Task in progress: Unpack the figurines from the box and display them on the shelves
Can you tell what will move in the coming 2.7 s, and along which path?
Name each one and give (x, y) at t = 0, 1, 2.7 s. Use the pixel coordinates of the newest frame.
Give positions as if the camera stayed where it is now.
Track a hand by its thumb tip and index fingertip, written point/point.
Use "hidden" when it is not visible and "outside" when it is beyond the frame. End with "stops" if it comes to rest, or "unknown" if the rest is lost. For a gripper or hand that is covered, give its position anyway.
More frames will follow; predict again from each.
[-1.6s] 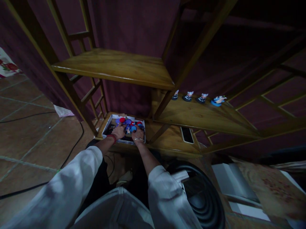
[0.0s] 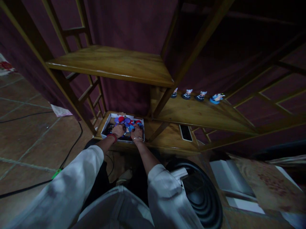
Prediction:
right hand: (134, 130)/(132, 127) (133, 131)/(131, 126) (129, 133)/(127, 130)

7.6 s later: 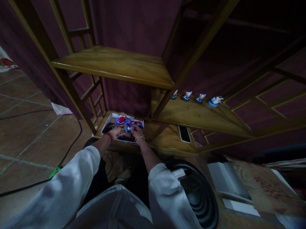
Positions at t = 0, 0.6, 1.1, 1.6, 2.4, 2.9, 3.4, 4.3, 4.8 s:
right hand: (130, 128)/(131, 126) (130, 130)/(129, 126) (128, 130)/(127, 128) (128, 130)/(128, 128) (129, 130)/(130, 124) (125, 133)/(129, 128) stops

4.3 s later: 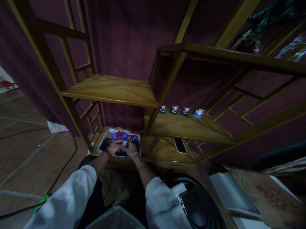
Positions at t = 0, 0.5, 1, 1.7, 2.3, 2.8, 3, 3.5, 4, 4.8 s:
white figurine with light blue base: (125, 142) (125, 142) (126, 142) (131, 147) (144, 151) (156, 154) (162, 152) (174, 149) (180, 139) (174, 126)
right hand: (123, 148)/(125, 139) (123, 146)/(126, 140) (127, 145)/(127, 141) (132, 148)/(131, 146) (144, 152)/(144, 150) (156, 154)/(157, 154) (162, 153)/(163, 153) (174, 150)/(172, 147) (179, 140)/(176, 136) (173, 126)/(172, 123)

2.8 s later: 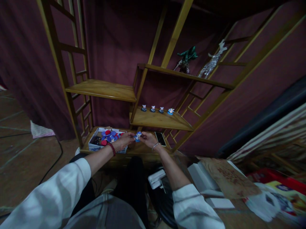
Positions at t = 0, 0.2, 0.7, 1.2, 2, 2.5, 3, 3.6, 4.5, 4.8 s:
white figurine with light blue base: (138, 137) (142, 135) (149, 131) (152, 124) (150, 118) (148, 115) (147, 114) stops
left hand: (137, 139)/(136, 136) (141, 139)/(140, 134) (149, 135)/(146, 130) (152, 128)/(150, 123) (149, 120)/(149, 117) (143, 119)/(147, 116) stops
right hand: (138, 138)/(139, 139) (142, 137)/(143, 137) (150, 133)/(149, 132) (153, 125)/(152, 124) (150, 118)/(150, 117) (148, 115)/(148, 114) stops

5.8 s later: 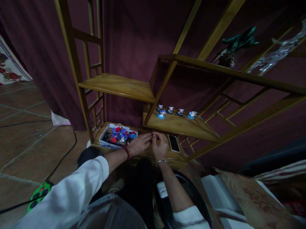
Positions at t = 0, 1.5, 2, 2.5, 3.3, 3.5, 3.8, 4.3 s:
left hand: (147, 145)/(152, 143) (112, 142)/(111, 142) unknown
right hand: (155, 136)/(152, 134) (122, 146)/(121, 145) (123, 145)/(120, 144) (122, 143)/(120, 140) (124, 142)/(123, 139) stops

